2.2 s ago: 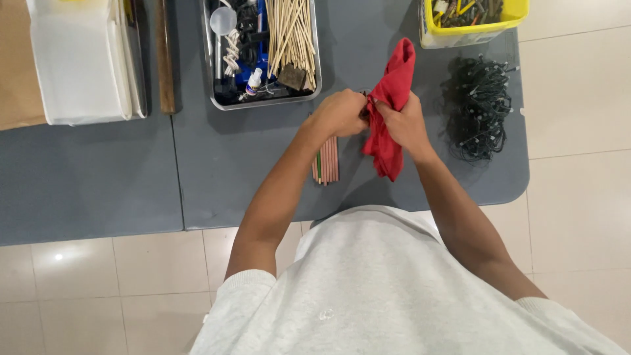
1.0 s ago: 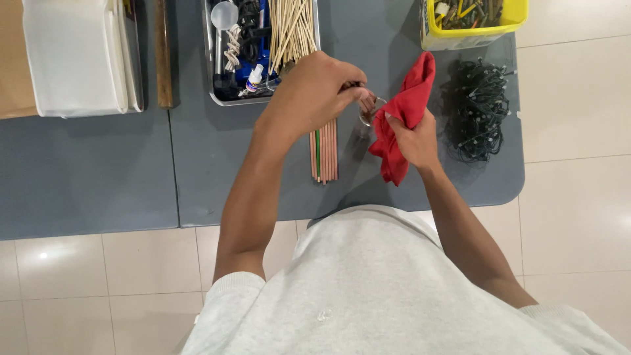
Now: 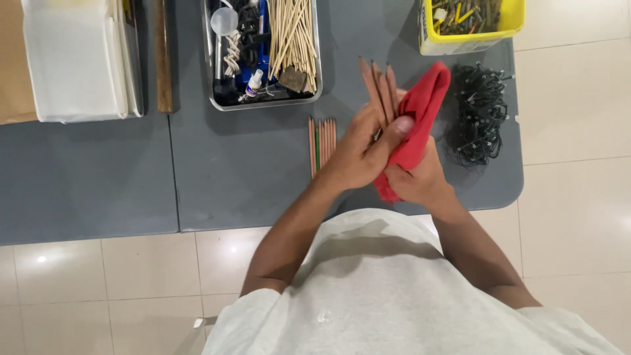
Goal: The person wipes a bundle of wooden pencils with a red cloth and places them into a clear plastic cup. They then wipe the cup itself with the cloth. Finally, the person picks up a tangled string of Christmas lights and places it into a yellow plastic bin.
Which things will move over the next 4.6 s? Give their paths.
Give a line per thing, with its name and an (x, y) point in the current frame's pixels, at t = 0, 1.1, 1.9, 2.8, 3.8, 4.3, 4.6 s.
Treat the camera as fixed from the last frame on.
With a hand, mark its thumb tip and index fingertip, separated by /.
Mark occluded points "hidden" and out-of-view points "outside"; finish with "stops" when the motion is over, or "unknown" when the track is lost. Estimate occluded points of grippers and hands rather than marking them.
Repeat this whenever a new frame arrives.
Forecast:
red cloth: (418, 120) (500, 102) (489, 101) (476, 111) (408, 112) (443, 119) (494, 108)
small bunch of wooden pencils: (382, 97) (299, 141) (315, 147) hidden hidden hidden hidden
small bunch of wooden pencils: hidden hidden hidden (368, 110) (374, 107) (439, 112) (348, 134)
left hand: (412, 122)/(405, 108) (305, 145)/(299, 145) (341, 151)/(307, 134) (377, 132)/(371, 128) (392, 111)/(390, 88) (394, 152)/(389, 125) (338, 151)/(340, 146)
right hand: (382, 157)/(381, 136) (529, 72)/(509, 78) (473, 92)/(477, 87) (457, 105)/(466, 98) (380, 137)/(377, 117) (414, 127)/(408, 124) (492, 95)/(483, 90)

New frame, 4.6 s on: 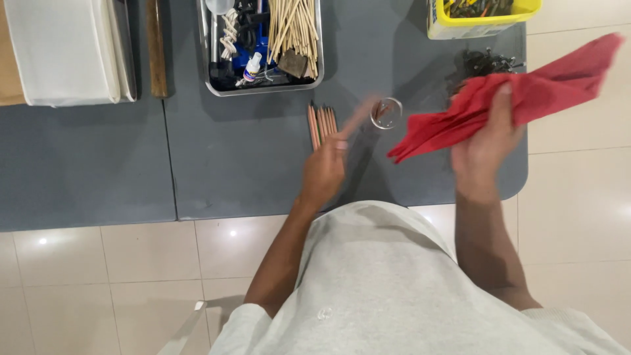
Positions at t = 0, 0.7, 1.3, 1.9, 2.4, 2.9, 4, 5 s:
red cloth: (508, 101) (459, 105) (411, 118) (431, 107) (441, 116) (479, 104) (492, 112) (397, 103)
small bunch of wooden pencils: (352, 125) (313, 140) hidden hidden hidden hidden hidden hidden
wooden pencil: hidden hidden hidden (390, 95) (417, 78) (437, 117) (309, 139) hidden
left hand: (341, 144)/(343, 138) (342, 134)/(336, 119) (385, 118)/(378, 111) (387, 79)/(386, 72) (409, 61)/(418, 45) (418, 126)/(411, 123) (314, 131)/(305, 122) (368, 125)/(368, 125)
right hand: (506, 86)/(496, 81) (453, 97)/(457, 88) (407, 108)/(399, 105) (437, 99)/(437, 93) (416, 130)/(412, 121) (440, 122)/(426, 114) (491, 96)/(478, 100) (386, 106)/(387, 98)

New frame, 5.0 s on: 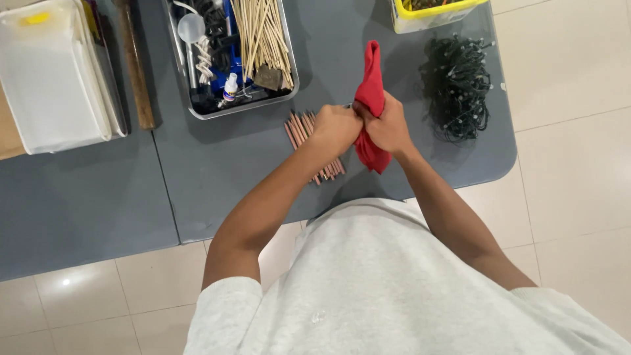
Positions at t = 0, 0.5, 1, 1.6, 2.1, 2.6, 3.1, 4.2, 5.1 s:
red cloth: (371, 104) (360, 99) (391, 97) (380, 119) (384, 126) (439, 87) (472, 86) (367, 115) (408, 71)
tall clear plastic cup: (338, 121) (338, 121) (338, 121) (338, 121) (338, 121) (338, 121) (338, 121) (274, 145) (250, 131)
small bunch of wooden pencils: hidden hidden (319, 117) (353, 99) (343, 89) (402, 111) (282, 140) hidden hidden
left hand: (349, 128)/(349, 128) (357, 133)/(355, 133) (305, 105)/(306, 102) (366, 104)/(358, 111) (363, 110)/(371, 101) (395, 155)/(397, 128) (289, 150)/(286, 154) (347, 126)/(341, 118) (347, 103)/(342, 100)
right hand: (361, 107)/(361, 100) (364, 120)/(363, 100) (376, 94)/(379, 90) (359, 148)/(361, 115) (369, 144)/(359, 109) (388, 115)/(396, 104) (467, 61)/(473, 67) (361, 133)/(363, 91) (391, 63)/(368, 49)

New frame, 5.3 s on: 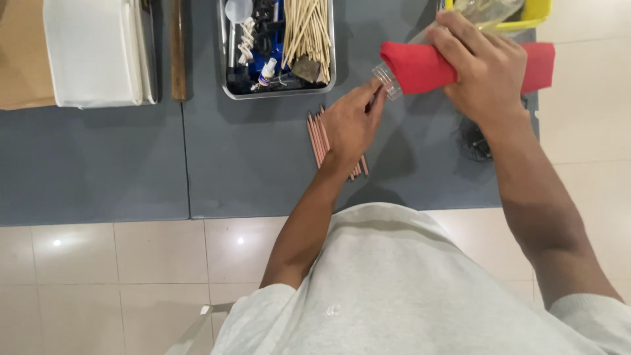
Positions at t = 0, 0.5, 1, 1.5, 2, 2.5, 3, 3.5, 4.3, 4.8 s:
red cloth: (458, 67) (455, 72) (454, 70) (466, 58) (434, 94) (432, 118) (449, 115) (446, 115) (386, 140) (399, 150)
tall clear plastic cup: (446, 41) (425, 74) (420, 59) (419, 52) (420, 68) (408, 64) stops
wooden pencil: (378, 89) (387, 76) (359, 156) (366, 160) (331, 156) (342, 145) hidden hidden (381, 159) (387, 125)
wooden pencil: hidden hidden hidden (389, 103) (356, 104) (368, 109) (385, 81) (382, 91) hidden hidden
left hand: (385, 91)/(379, 81) (343, 91)/(339, 83) (347, 86)/(364, 105) (378, 85)/(397, 101) (349, 98)/(352, 99) (356, 89)/(361, 101) (386, 64)/(385, 66) (376, 73)/(380, 80) (338, 86)/(357, 101) (281, 76)/(300, 88)
right hand: (447, 57)/(437, 37) (422, 86)/(438, 46) (438, 60)/(430, 38) (448, 45)/(444, 26) (408, 94)/(426, 66) (412, 115)/(424, 97) (437, 101)/(444, 99) (439, 100)/(441, 92) (382, 138)/(375, 130) (381, 143)/(388, 156)

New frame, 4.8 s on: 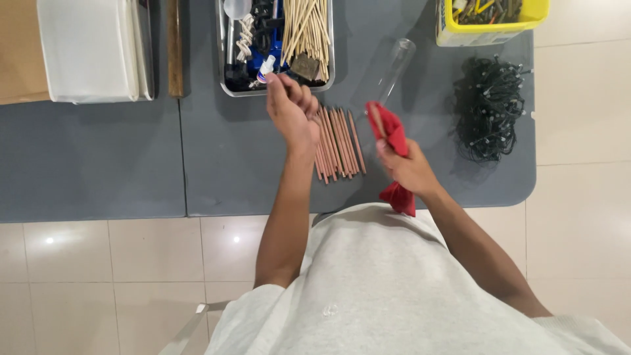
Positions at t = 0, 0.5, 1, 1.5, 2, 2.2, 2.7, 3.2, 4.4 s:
red cloth: (392, 153) (368, 158) (409, 165) (422, 177) (376, 102) (404, 63) (399, 100) (438, 101) (388, 118)
tall clear plastic cup: (390, 76) (390, 76) (390, 76) (398, 61) (396, 87) (398, 90) (367, 68) (366, 90) (337, 66)
wooden pencil: (381, 128) (332, 132) (293, 146) hidden hidden hidden hidden hidden hidden
wooden pencil: hidden (288, 103) (291, 136) hidden hidden hidden hidden hidden hidden
left hand: (276, 79)/(295, 90) (303, 103)/(313, 109) (307, 141)/(290, 130) (378, 102)/(358, 88) (384, 114)/(397, 94) (398, 122)/(395, 96) (381, 84)/(388, 79) (392, 92)/(394, 81) (364, 87)/(362, 75)
right hand: (375, 145)/(382, 158) (362, 166)/(361, 151) (390, 167)/(399, 159) (421, 175)/(428, 151) (395, 111)/(394, 83) (412, 85)/(424, 54) (407, 117)/(419, 83) (450, 88)/(456, 73) (380, 163)/(382, 115)

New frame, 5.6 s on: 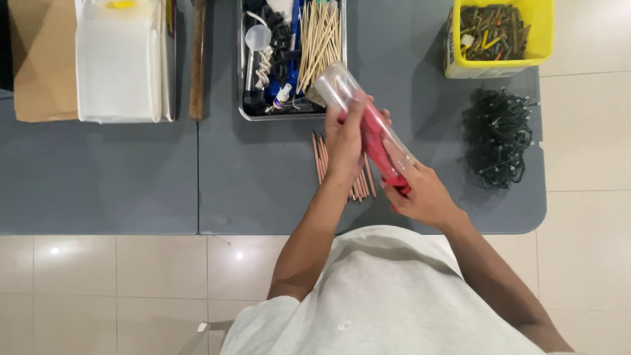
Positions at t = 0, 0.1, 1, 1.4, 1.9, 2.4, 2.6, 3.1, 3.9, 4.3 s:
red cloth: (380, 146) (375, 144) (378, 142) (369, 138) (388, 155) (380, 159) (392, 155) (416, 167) (371, 163) (403, 159)
tall clear plastic cup: (365, 120) (352, 124) (369, 122) (367, 128) (379, 143) (369, 147) (379, 148) (397, 166) (351, 180) (364, 195)
left hand: (356, 99)/(359, 93) (333, 97)/(346, 95) (360, 106)/(369, 96) (360, 103)/(360, 104) (353, 117)/(357, 109) (346, 125)/(358, 109) (346, 124)/(329, 97) (418, 194)/(402, 145) (362, 164)/(352, 141) (381, 186)/(375, 157)
right hand: (385, 188)/(386, 142) (389, 183)/(393, 146) (381, 198)/(377, 160) (380, 188)/(375, 144) (392, 194)/(391, 164) (399, 205)/(391, 179) (411, 181)/(403, 162) (411, 171)/(422, 155) (379, 202)/(385, 180) (406, 166)/(393, 167)

